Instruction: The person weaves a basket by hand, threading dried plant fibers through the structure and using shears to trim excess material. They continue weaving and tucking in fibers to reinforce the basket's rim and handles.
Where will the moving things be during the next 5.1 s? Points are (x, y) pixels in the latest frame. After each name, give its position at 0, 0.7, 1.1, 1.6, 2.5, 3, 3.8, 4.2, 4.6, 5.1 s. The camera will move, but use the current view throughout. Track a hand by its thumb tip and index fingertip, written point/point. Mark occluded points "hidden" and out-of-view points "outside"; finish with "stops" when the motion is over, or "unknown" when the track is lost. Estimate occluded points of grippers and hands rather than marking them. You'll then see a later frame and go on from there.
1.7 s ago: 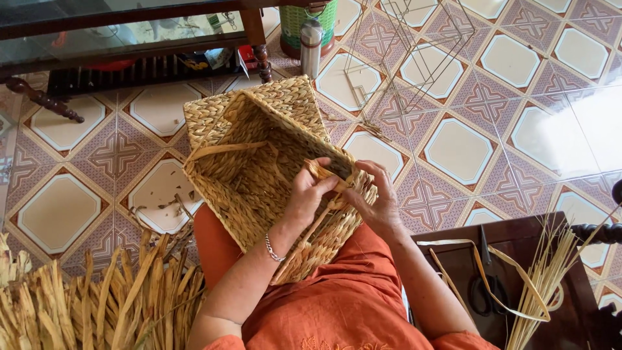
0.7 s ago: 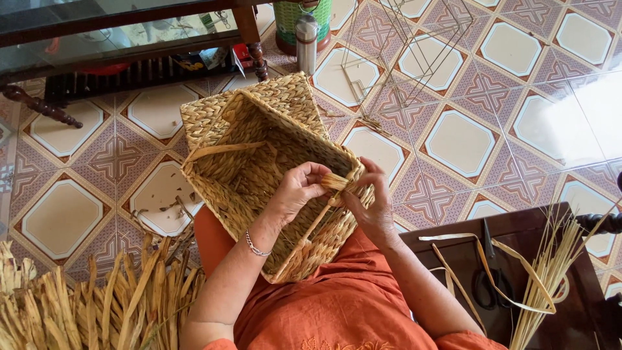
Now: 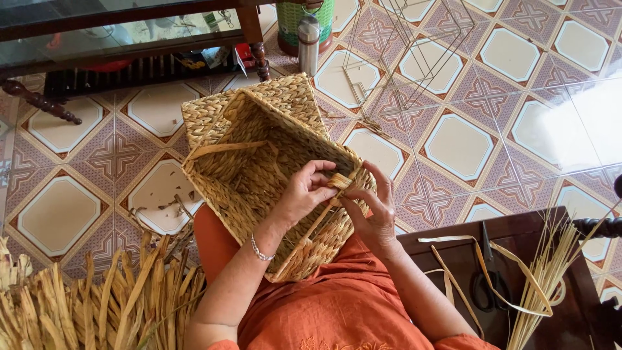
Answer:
short dried fiber strip: (339, 181) (348, 196) (348, 200) (342, 190) (332, 192) (334, 188) (337, 188) (343, 199) stops
left hand: (335, 191)/(335, 169) (337, 199)/(336, 185) (338, 200)/(336, 190) (337, 198)/(336, 195) (326, 195)/(331, 184) (329, 190)/(332, 184) (328, 194)/(335, 173) (338, 201)/(336, 185) stops
right hand: (342, 202)/(348, 194) (359, 198)/(354, 215) (350, 214)/(361, 225) (342, 193)/(343, 193) (340, 196)/(349, 167) (340, 197)/(358, 165) (345, 198)/(347, 194) (354, 209)/(355, 209) (343, 204)/(343, 210) (340, 213)/(347, 221)

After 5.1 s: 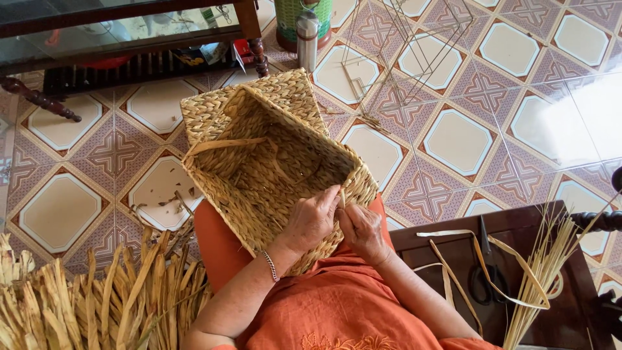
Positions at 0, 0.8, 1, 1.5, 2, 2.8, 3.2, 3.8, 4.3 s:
woven basket with handle slots: (275, 179) (280, 177) (288, 179) (289, 169) (294, 173) (301, 177) (296, 182) (285, 182) (284, 181)
black-handled shears: (486, 263) (486, 263) (486, 263) (489, 271) (485, 270) (448, 232) (375, 203) (358, 196) (362, 197)
short dried fiber strip: (342, 197) (341, 195) (346, 190) (339, 174) (341, 172) (351, 166) (357, 163) (361, 124) (364, 88)
left hand: (337, 198)/(337, 184) (334, 191)/(335, 187) (337, 181)/(335, 181) (332, 166)/(334, 173) (330, 164)/(334, 167) (342, 171)/(364, 156) (354, 161)/(354, 153) (357, 162)/(360, 157) (371, 134)/(366, 136)
right hand: (339, 212)/(347, 219) (355, 238)/(357, 235) (388, 261)/(390, 259) (491, 295)/(497, 287) (476, 300)/(481, 290) (427, 246)/(453, 226) (365, 223)/(383, 194) (349, 214)/(368, 185) (349, 216)/(367, 193)

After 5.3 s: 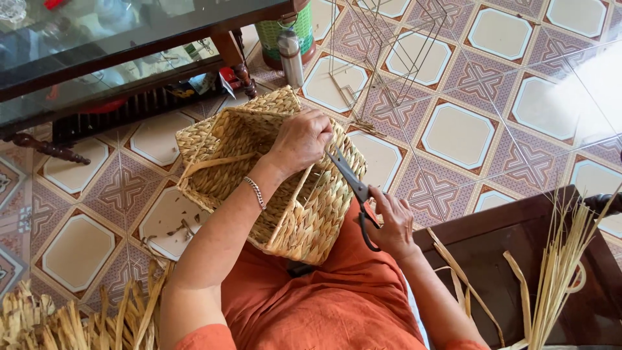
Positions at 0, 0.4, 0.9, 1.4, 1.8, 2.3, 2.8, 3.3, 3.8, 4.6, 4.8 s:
woven basket with handle slots: (272, 185) (270, 186) (271, 182) (275, 180) (275, 181) (277, 179) (280, 176) (281, 185) (286, 180) (283, 183) (283, 185)
black-handled shears: (360, 192) (346, 194) (394, 191) (392, 197) (356, 179) (351, 177) (450, 194) (483, 235) (485, 245) stops
long dried fiber strip: (468, 306) (468, 306) (468, 306) (468, 306) (468, 306) (468, 306) (468, 306) (468, 306) (465, 243) (456, 223) (448, 226)
left hand: (330, 132)/(324, 135) (334, 139)/(327, 141) (326, 145)/(319, 147) (323, 153)/(318, 160) (324, 151)/(319, 155) (325, 152)/(322, 154) (325, 154)/(316, 162) (317, 173)/(313, 175) (321, 181)/(320, 166) (310, 181)/(314, 172) (308, 182)/(313, 173)
right hand: (355, 216)/(372, 186) (349, 213)/(358, 189) (397, 212)/(404, 191) (381, 219)/(398, 195) (348, 203)/(364, 181) (341, 199)/(358, 177) (438, 214)/(452, 201) (475, 255)/(489, 236) (445, 244)/(447, 244) (362, 194)/(362, 192) (353, 191)/(352, 190)

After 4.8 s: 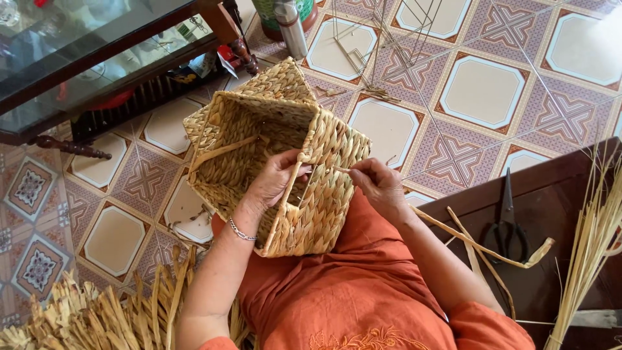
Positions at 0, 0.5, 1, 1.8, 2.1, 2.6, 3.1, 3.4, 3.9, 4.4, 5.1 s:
black-handled shears: (506, 219) (506, 219) (502, 210) (482, 226) (432, 233) (415, 224) (443, 231) (462, 243) (451, 243) (461, 225) (461, 225)
long dried fiber strip: (442, 226) (454, 227) (441, 205) (412, 193) (380, 181) (357, 167) (342, 154) (340, 152) (335, 156) (328, 154) (328, 149)
left hand: (306, 167)/(311, 157) (341, 187)/(338, 175) (321, 172)/(317, 175) (309, 145)/(306, 147) (301, 143)/(302, 144) (285, 134)/(293, 140) (277, 135)/(285, 141) (281, 136)/(286, 143) (290, 141)/(294, 146) (315, 160)/(318, 158) (319, 159)/(321, 154)
right hand: (354, 173)/(354, 172) (340, 182)/(344, 178) (468, 218)/(470, 213) (473, 249)/(479, 208) (432, 273)/(435, 219) (422, 255)/(423, 220) (443, 255)/(448, 227) (454, 264)/(470, 245) (448, 263)/(462, 251) (331, 157)/(319, 162) (338, 159)/(329, 173)

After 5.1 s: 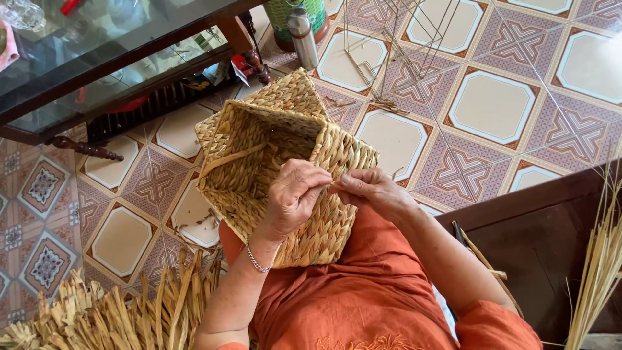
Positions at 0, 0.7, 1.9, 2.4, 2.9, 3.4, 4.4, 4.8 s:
long dried fiber strip: (335, 182) (338, 168) (332, 168) (336, 165) (329, 167) stops
left hand: (325, 181)/(328, 177) (329, 170)/(324, 163) (326, 172)/(323, 160) (325, 167)/(313, 169) (324, 170)/(325, 159) (312, 168)/(321, 160) (319, 165)/(322, 155) (321, 167)/(324, 162)
right hand: (345, 178)/(335, 192) (346, 170)/(346, 171) (332, 166)/(337, 170) (344, 166)/(342, 169) (331, 164)/(337, 166) stops

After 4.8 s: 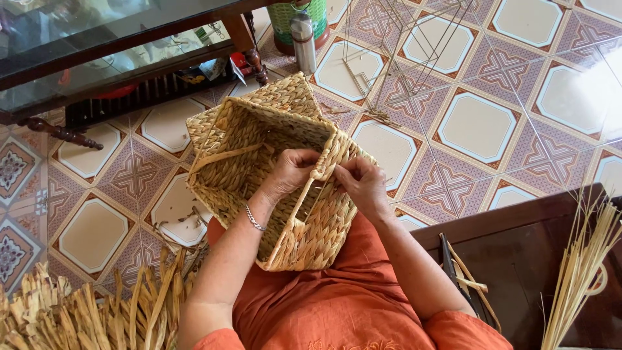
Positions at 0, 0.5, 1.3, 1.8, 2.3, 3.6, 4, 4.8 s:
long dried fiber strip: (330, 170) (330, 172) (350, 178) (361, 195) (351, 204) (326, 183) stops
left hand: (326, 169)/(329, 164) (326, 172)/(329, 166) (302, 185)/(312, 170) (313, 181)/(320, 178) (319, 186)/(320, 182) (309, 175)/(315, 166) (314, 178)/(314, 169) (319, 182)/(318, 171)
right hand: (337, 168)/(342, 173) (336, 169)/(336, 173) (347, 182)/(354, 182) (380, 218)/(374, 209) (358, 238)/(362, 232) (339, 196)/(342, 192) (335, 180)/(342, 179) (327, 191)/(329, 182)

